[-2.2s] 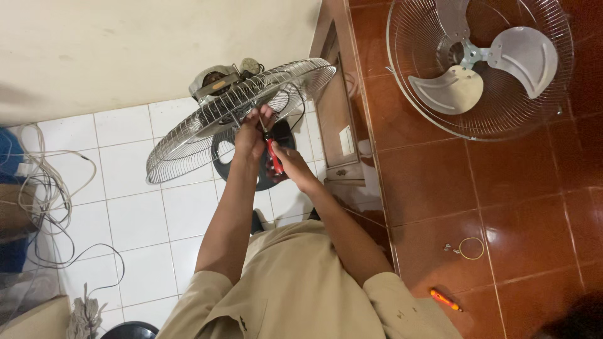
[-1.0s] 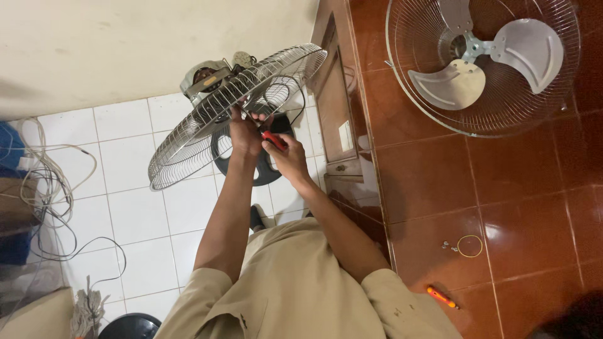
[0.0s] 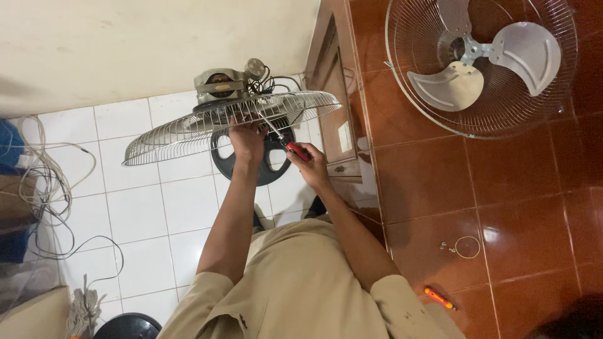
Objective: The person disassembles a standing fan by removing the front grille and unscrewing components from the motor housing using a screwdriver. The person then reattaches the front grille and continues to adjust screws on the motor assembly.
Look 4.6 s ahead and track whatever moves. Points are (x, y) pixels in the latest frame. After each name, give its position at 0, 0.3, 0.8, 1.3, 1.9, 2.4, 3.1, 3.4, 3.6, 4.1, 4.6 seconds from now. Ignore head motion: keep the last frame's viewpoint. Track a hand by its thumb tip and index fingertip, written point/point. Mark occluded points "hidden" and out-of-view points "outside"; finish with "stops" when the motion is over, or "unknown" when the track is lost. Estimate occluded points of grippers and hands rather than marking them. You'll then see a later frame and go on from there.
red and black screwdriver: (288, 144) (284, 147) (277, 148) (277, 146) (276, 144) (275, 143) (277, 143) (275, 142) (276, 145) (272, 149) (275, 142)
left hand: (233, 118)/(245, 110) (234, 117)/(244, 113) (233, 116)/(246, 112) (244, 117)/(246, 112) (245, 111)/(247, 110) (243, 111)/(247, 109) (242, 113)/(248, 111) (239, 115)/(245, 112) stops
right hand: (288, 154)/(291, 147) (284, 157)/(288, 152) (283, 154)/(281, 159) (282, 151)/(279, 158) (279, 152)/(278, 155) (278, 153)/(281, 152) (274, 148)/(282, 150) (280, 144)/(283, 150) (287, 143)/(278, 153) (278, 144)/(273, 157) (272, 148)/(281, 155)

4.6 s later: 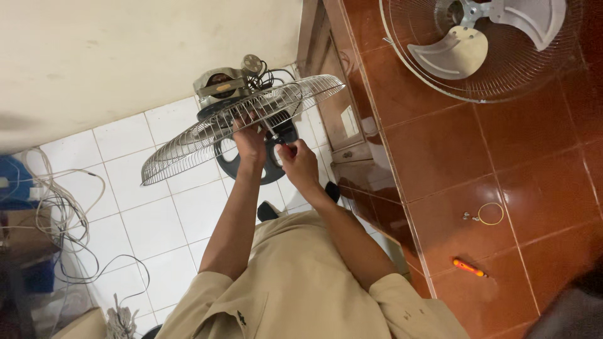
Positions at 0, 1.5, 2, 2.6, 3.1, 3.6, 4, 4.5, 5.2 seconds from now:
red and black screwdriver: (279, 141) (277, 160) (282, 147) (278, 140) (279, 139) (280, 140) (282, 139) (281, 139) (291, 141)
left hand: (236, 117)/(246, 113) (240, 119)/(253, 112) (248, 117)/(256, 111) (244, 120)/(253, 112) (254, 114)/(259, 114) (261, 113)/(261, 112) (259, 112)/(258, 116) (257, 117)/(258, 117) (255, 116)/(253, 114)
right hand: (276, 147)/(287, 153) (270, 141)/(271, 153) (269, 143)/(277, 140) (270, 136)/(278, 141) (270, 139)/(275, 140) (272, 140)/(279, 144) (274, 142)/(281, 141) (272, 140)/(280, 138) (283, 148)/(292, 144)

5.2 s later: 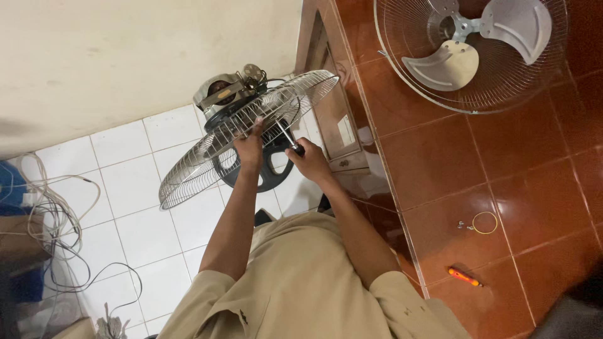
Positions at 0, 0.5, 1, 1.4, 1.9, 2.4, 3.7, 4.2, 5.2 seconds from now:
rear wire fan grille: (248, 133) (249, 141) (254, 152) (254, 147) (257, 144) (253, 141) (257, 137) (260, 140) (262, 142)
red and black screwdriver: (295, 146) (290, 144) (290, 146) (290, 142) (289, 140) (289, 142) (286, 132) (282, 145) (276, 147)
left hand: (260, 121)/(258, 119) (265, 125)/(264, 129) (250, 133)/(252, 126) (263, 125)/(260, 122) (262, 126)/(263, 121) (265, 126)/(263, 124) (264, 127)/(266, 125) (256, 128)/(266, 124) (256, 136)/(264, 131)
right hand: (287, 152)/(295, 149) (280, 147)/(285, 139) (281, 149)/(283, 139) (282, 147)/(284, 137) (281, 144)/(285, 132) (280, 146)/(281, 135) (275, 125)/(277, 122) (269, 128)/(272, 124) (277, 123)/(276, 122)

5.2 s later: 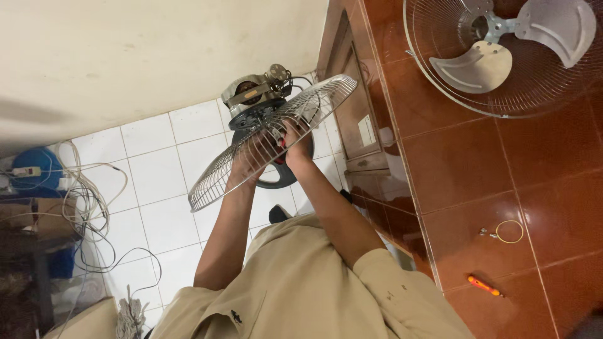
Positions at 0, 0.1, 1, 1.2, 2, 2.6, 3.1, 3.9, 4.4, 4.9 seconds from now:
rear wire fan grille: (269, 137) (268, 136) (267, 128) (265, 124) (254, 128) stops
red and black screwdriver: (283, 143) (282, 142) (283, 148) (285, 152) (340, 184) (432, 190) (444, 183) (432, 198) stops
left hand: (261, 132)/(270, 127) (256, 130)/(266, 126) (250, 126)/(263, 124) (251, 125)/(261, 123) (333, 164)/(336, 167) (429, 184)/(425, 185) (454, 180)/(449, 180) (473, 200)/(473, 198) (472, 238)/(473, 236) (463, 236)/(469, 235)
right hand: (284, 119)/(283, 118) (283, 117)/(284, 118) (288, 120)/(286, 121) (287, 127)/(287, 126) (341, 171)/(340, 169) (444, 195)/(455, 189) (465, 180)/(473, 181) (469, 206)/(475, 202) (463, 240)/(468, 237) (464, 243)/(469, 241)

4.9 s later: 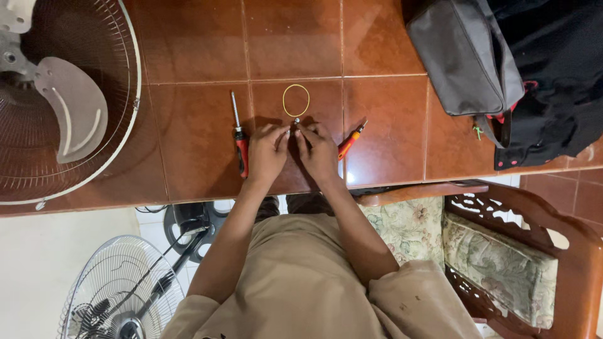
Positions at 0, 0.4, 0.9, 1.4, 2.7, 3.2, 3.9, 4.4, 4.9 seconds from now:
rear wire fan grille: (124, 299) (124, 299) (124, 299) (124, 299) (124, 299) (124, 299) (124, 299) outside (118, 329)
left hand: (287, 135)/(289, 127) (290, 141)/(294, 133) (291, 125)/(295, 118) (293, 125)/(296, 113) (152, 274)/(147, 275) outside outside outside outside
right hand: (299, 135)/(299, 125) (298, 143)/(296, 132) (304, 130)/(300, 117) (304, 125)/(299, 110) (149, 277)/(136, 275) outside outside (88, 329)/(55, 285) (84, 278)/(73, 254)

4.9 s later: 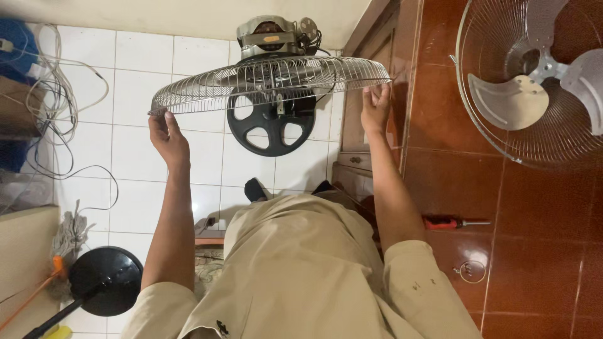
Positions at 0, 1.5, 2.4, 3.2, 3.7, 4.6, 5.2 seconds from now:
rear wire fan grille: (270, 83) (304, 103) (374, 115) (405, 125) (409, 163) (387, 168) (397, 162)
left hand: (167, 113)/(170, 112) (188, 124)/(192, 125) (273, 84)/(277, 92) (277, 64)/(290, 70) (300, 95)/(305, 90) (324, 92)/(328, 88) (339, 100)/(335, 108)
right hand: (367, 88)/(381, 78) (403, 130)/(406, 130) (488, 200)/(492, 194) (526, 253)/(513, 235) (526, 280)/(523, 260) (541, 276)/(522, 259) (518, 277)/(500, 264)

